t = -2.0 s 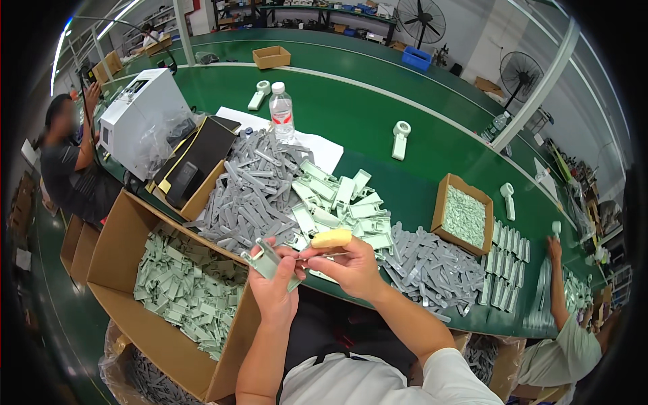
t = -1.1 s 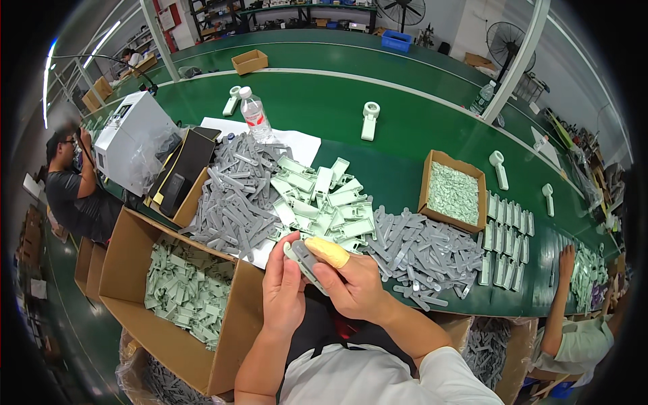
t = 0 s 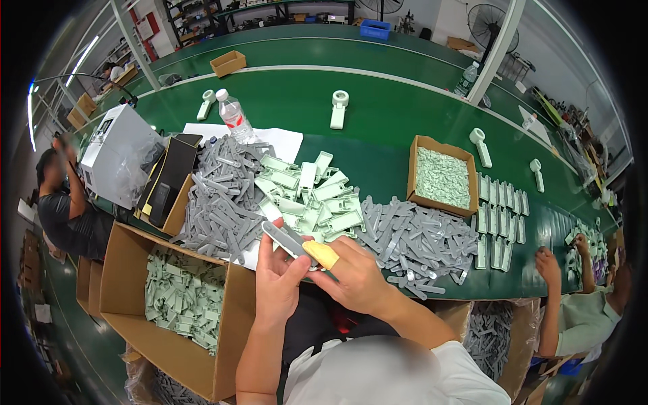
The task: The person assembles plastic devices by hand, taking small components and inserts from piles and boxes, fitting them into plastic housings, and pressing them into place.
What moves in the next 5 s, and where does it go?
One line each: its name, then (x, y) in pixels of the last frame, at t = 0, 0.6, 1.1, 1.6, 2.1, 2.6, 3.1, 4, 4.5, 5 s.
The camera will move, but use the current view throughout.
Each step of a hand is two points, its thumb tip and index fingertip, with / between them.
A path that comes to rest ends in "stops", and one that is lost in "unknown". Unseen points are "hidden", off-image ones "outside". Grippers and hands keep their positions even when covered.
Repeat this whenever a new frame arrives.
pale green plastic housing: (289, 246) (293, 249) (308, 253) (328, 259) (372, 236) (353, 249) (350, 267) (370, 238) (518, 230) (513, 256)
small pale green insert: hidden hidden hidden hidden (399, 235) (375, 246) hidden hidden hidden hidden
left hand: (305, 255)/(280, 220) (304, 252)/(283, 221) (300, 247)/(288, 217) (330, 257)/(323, 233) (385, 239)/(365, 211) (364, 249)/(351, 222) (322, 246)/(346, 233) (340, 231)/(363, 217) (326, 163)/(317, 141) (308, 154)/(304, 143)
right hand: (313, 274)/(310, 246) (317, 269)/(317, 249) (407, 190)/(408, 179) (437, 179)/(439, 175) (407, 233)/(403, 211) (375, 257)/(378, 229) (353, 254)/(345, 233) (365, 257)/(380, 224) (512, 237)/(523, 235) (509, 263)/(517, 263)

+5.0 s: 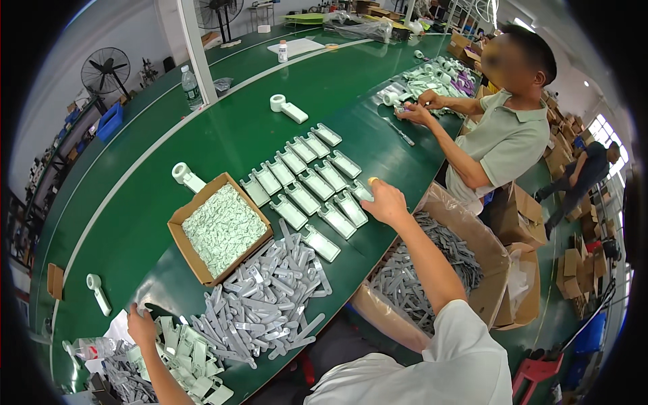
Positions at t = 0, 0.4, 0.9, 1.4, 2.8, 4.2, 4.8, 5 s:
pale green plastic housing: hidden (100, 310) (180, 371) (222, 368) outside outside outside outside
gray plastic strip: hidden hidden (265, 239) (229, 356) (208, 394) hidden hidden hidden
left hand: (143, 312)/(135, 305) (102, 315)/(103, 312) (180, 378)/(174, 371) (237, 370)/(225, 358) (209, 400)/(202, 385) outside outside outside
right hand: (366, 202)/(375, 190) (292, 233)/(292, 225) (271, 244)/(270, 234) (227, 360)/(217, 350) (209, 397)/(197, 390) outside outside outside

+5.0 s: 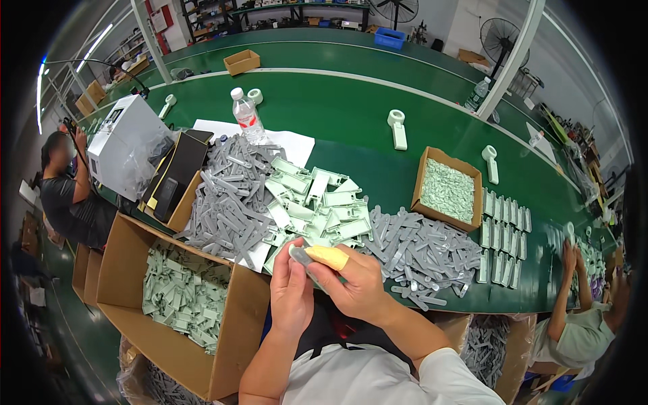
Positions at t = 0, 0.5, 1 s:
pale green plastic housing: (307, 268) (313, 266) (319, 253)
gray plastic strip: (309, 263) (315, 261) (321, 250)
left hand: (291, 263)/(293, 238) (303, 264)/(301, 237) (334, 262)/(315, 229)
right hand: (312, 268)/(311, 251) (320, 270)/(318, 252) (339, 281)/(342, 257)

